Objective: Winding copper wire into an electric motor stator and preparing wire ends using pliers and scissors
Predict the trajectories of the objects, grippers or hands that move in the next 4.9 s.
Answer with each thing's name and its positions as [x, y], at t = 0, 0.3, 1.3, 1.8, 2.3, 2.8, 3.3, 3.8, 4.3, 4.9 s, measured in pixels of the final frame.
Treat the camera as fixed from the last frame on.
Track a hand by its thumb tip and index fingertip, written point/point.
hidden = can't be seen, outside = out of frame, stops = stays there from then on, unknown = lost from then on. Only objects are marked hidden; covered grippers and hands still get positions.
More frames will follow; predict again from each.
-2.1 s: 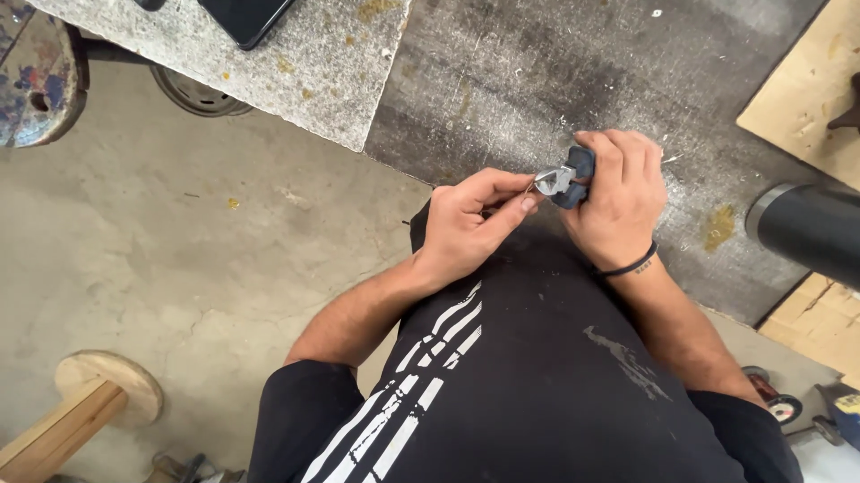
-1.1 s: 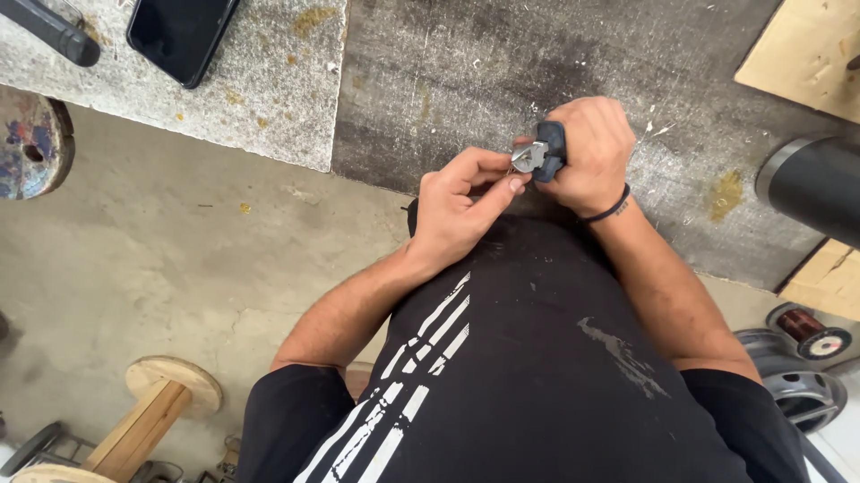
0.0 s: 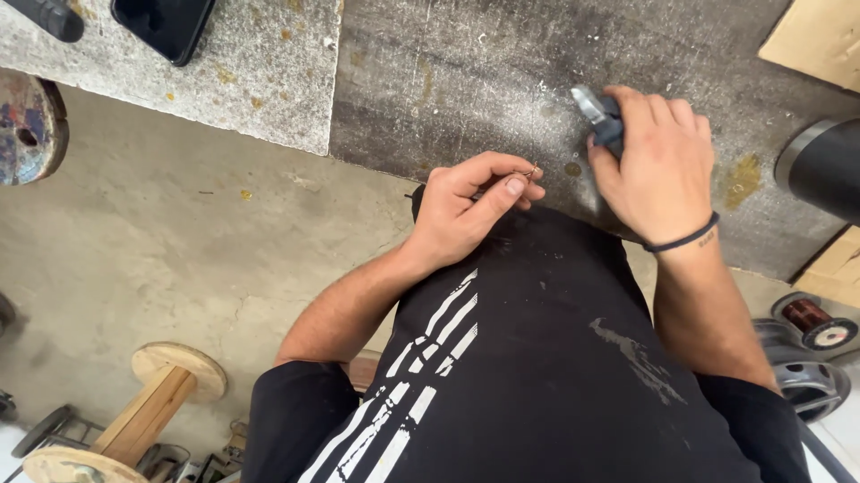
blue-handled cutting pliers: [606, 122] [562, 145] stops
short copper wire piece: [528, 176] [528, 181] [532, 200] [534, 203] [536, 203] [542, 208] [539, 213] [553, 224] [547, 227] hidden
left hand: [521, 182]/[535, 173] [523, 187]/[531, 180] [524, 208]/[527, 193] [523, 215]/[519, 202] [526, 218]/[527, 205] [523, 210]/[535, 203] [524, 207]/[533, 220] [536, 217]/[542, 228] [534, 225]/[536, 234] [546, 238]/[551, 243]
right hand: [597, 137]/[609, 97] [554, 183]/[557, 155] [540, 209]/[538, 191] [530, 206]/[529, 196] [545, 197]/[545, 194] [551, 213]/[551, 210] [553, 221]/[546, 225] [577, 226]/[564, 235] [546, 235]/[545, 238] [541, 239]/[547, 240]

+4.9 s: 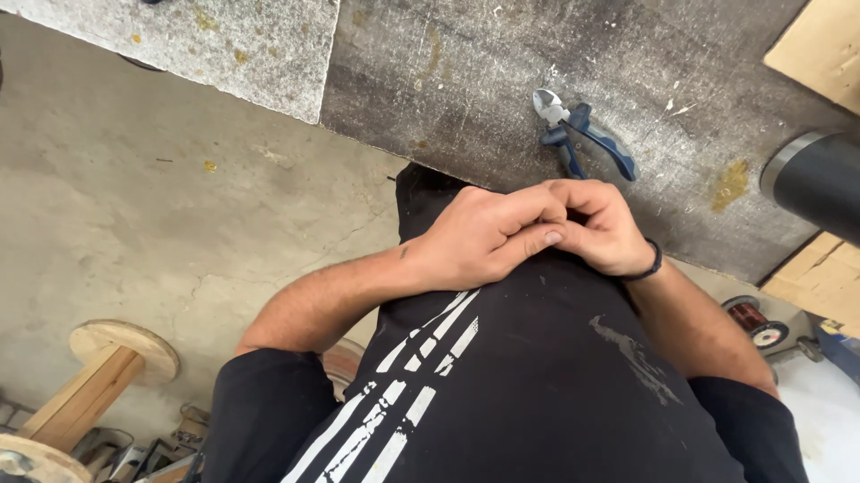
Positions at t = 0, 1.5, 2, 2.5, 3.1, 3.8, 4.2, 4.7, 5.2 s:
short copper wire piece: hidden [551, 254] [561, 286] [560, 276] [557, 277] [560, 253] [562, 257] [558, 263] [556, 264]
left hand: [559, 227]/[561, 232] [559, 282]/[565, 267] [557, 295]/[562, 273] [558, 287]/[564, 269] [559, 284]/[561, 263] [565, 261]/[567, 243] [558, 258]/[565, 248] [555, 256]/[555, 260] [551, 265]/[550, 267]
right hand: [545, 228]/[548, 231] [559, 263]/[554, 263] [559, 288]/[559, 285] [572, 273]/[564, 264] [555, 280]/[558, 272] [566, 262]/[575, 254] [566, 259]/[570, 249] [564, 264]/[562, 257] [573, 260]/[566, 256]

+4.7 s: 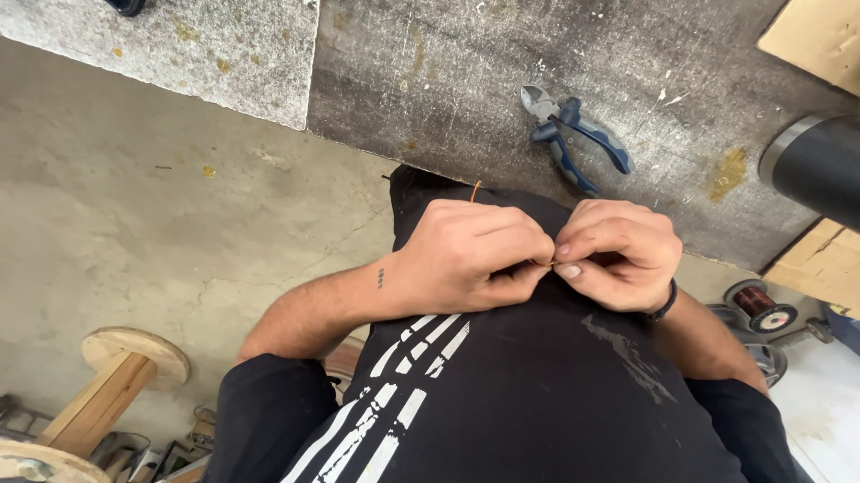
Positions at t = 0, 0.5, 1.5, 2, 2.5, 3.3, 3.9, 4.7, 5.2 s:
short copper wire piece: [552, 263] [550, 264] [564, 259] [565, 255] [562, 252] [566, 243] stops
left hand: [548, 256]/[548, 261] [544, 266]/[543, 268] [549, 257]/[561, 254] [556, 253]/[548, 260] [554, 261]/[549, 260] [551, 255]/[561, 242] stops
right hand: [559, 263]/[557, 256] [569, 258]/[561, 254] [559, 267]/[579, 261] [560, 247]/[585, 250] [551, 244]/[581, 256] [553, 233]/[572, 245] [552, 230]/[566, 240] [552, 237]/[571, 243] [548, 237]/[566, 247]

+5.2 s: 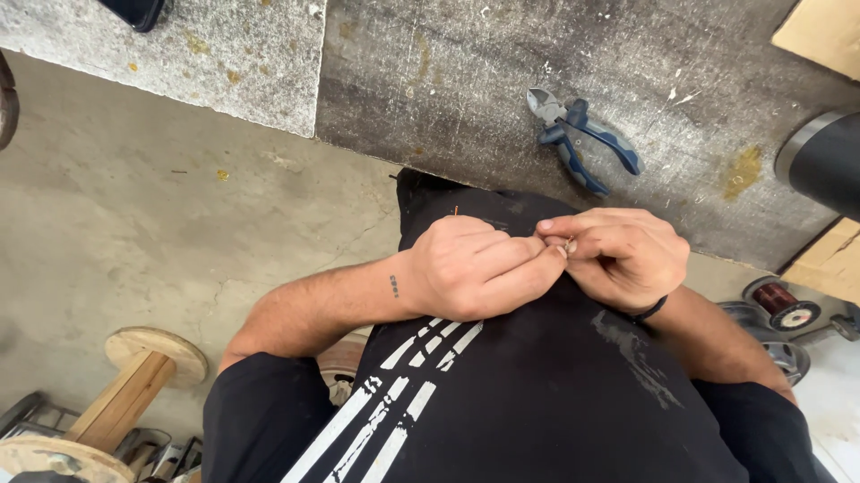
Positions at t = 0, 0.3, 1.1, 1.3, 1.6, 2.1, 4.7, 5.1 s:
short copper wire piece: [566, 247] [564, 241] [555, 243] [556, 269] [554, 296] [585, 420] hidden [557, 291]
left hand: [546, 256]/[564, 251] [542, 264]/[561, 249] [539, 247]/[551, 246] [543, 277]/[555, 278] [539, 308]/[546, 295] outside [617, 477]/outside [543, 302]/[551, 291]
right hand: [554, 243]/[572, 253] [562, 248]/[585, 249] [553, 256]/[562, 244] [570, 268]/[579, 254] [571, 299]/[568, 283] outside/[761, 467] outside/[711, 468] [578, 287]/[580, 272]

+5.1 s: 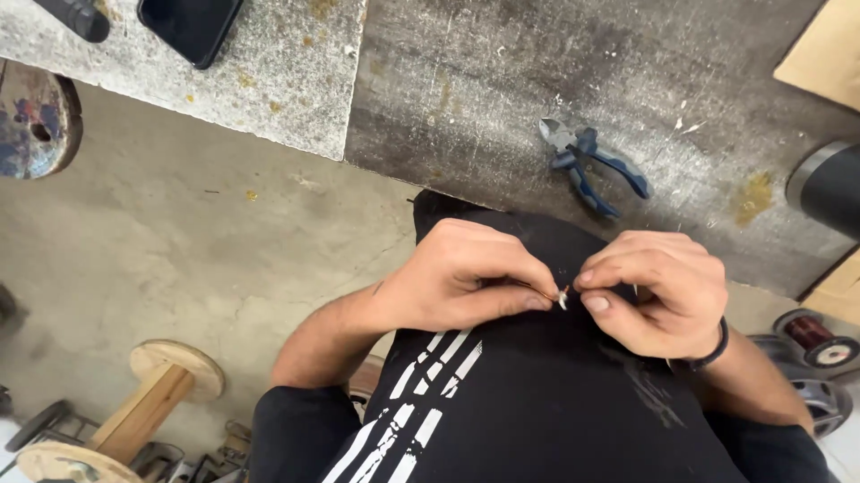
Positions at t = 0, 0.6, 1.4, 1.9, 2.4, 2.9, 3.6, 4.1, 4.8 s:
short copper wire piece: [562, 295] [557, 300] [570, 274] [570, 274] [569, 252] [570, 254] [559, 256] [550, 271] [564, 239]
left hand: [548, 305]/[556, 295] [552, 299]/[552, 294] [546, 282]/[547, 278] [548, 272]/[530, 278] [558, 268]/[563, 253] [561, 250]/[567, 247] [550, 250]/[559, 255] [538, 274]/[544, 285] [544, 243]/[544, 240]
right hand: [584, 295]/[586, 281] [564, 312]/[562, 300] [599, 255]/[588, 250] [636, 255]/[646, 234] [568, 257]/[567, 242] [569, 256]/[574, 248] [564, 260]/[562, 259] [598, 248]/[584, 250] [582, 179]/[642, 119]

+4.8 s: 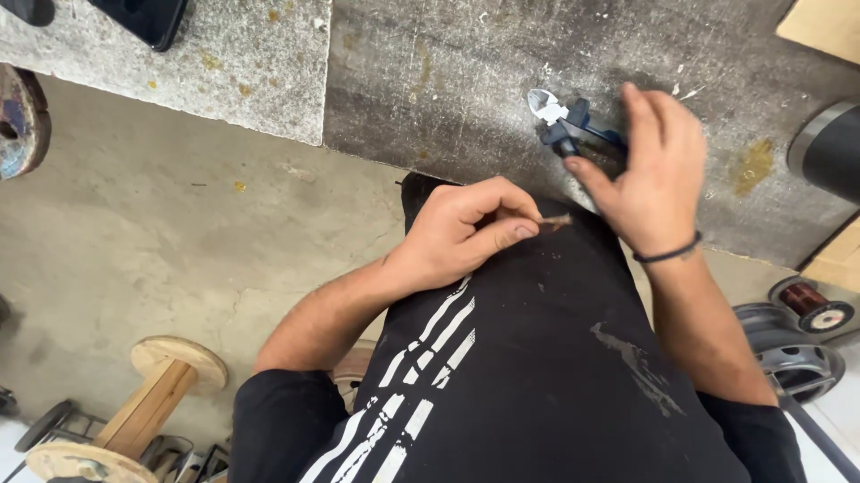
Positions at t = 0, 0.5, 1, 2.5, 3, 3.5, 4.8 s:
blue-handled cutting pliers: [572, 129] [669, 162] [604, 222] [611, 206] [598, 228] [580, 247] [647, 196]
short copper wire piece: [552, 221] [548, 203] [556, 177] [558, 163] [563, 197] hidden [491, 197]
left hand: [532, 226]/[532, 223] [533, 213]/[517, 217] [538, 190]/[531, 195] [542, 169]/[536, 192] [527, 204]/[532, 185] [543, 233]/[547, 234] [476, 195]/[480, 194]
right hand: [571, 157]/[630, 90] [618, 211]/[629, 157] [610, 249]/[563, 201] [624, 238]/[571, 232] [616, 246]/[583, 218] [608, 255]/[574, 223] [636, 243]/[621, 161]

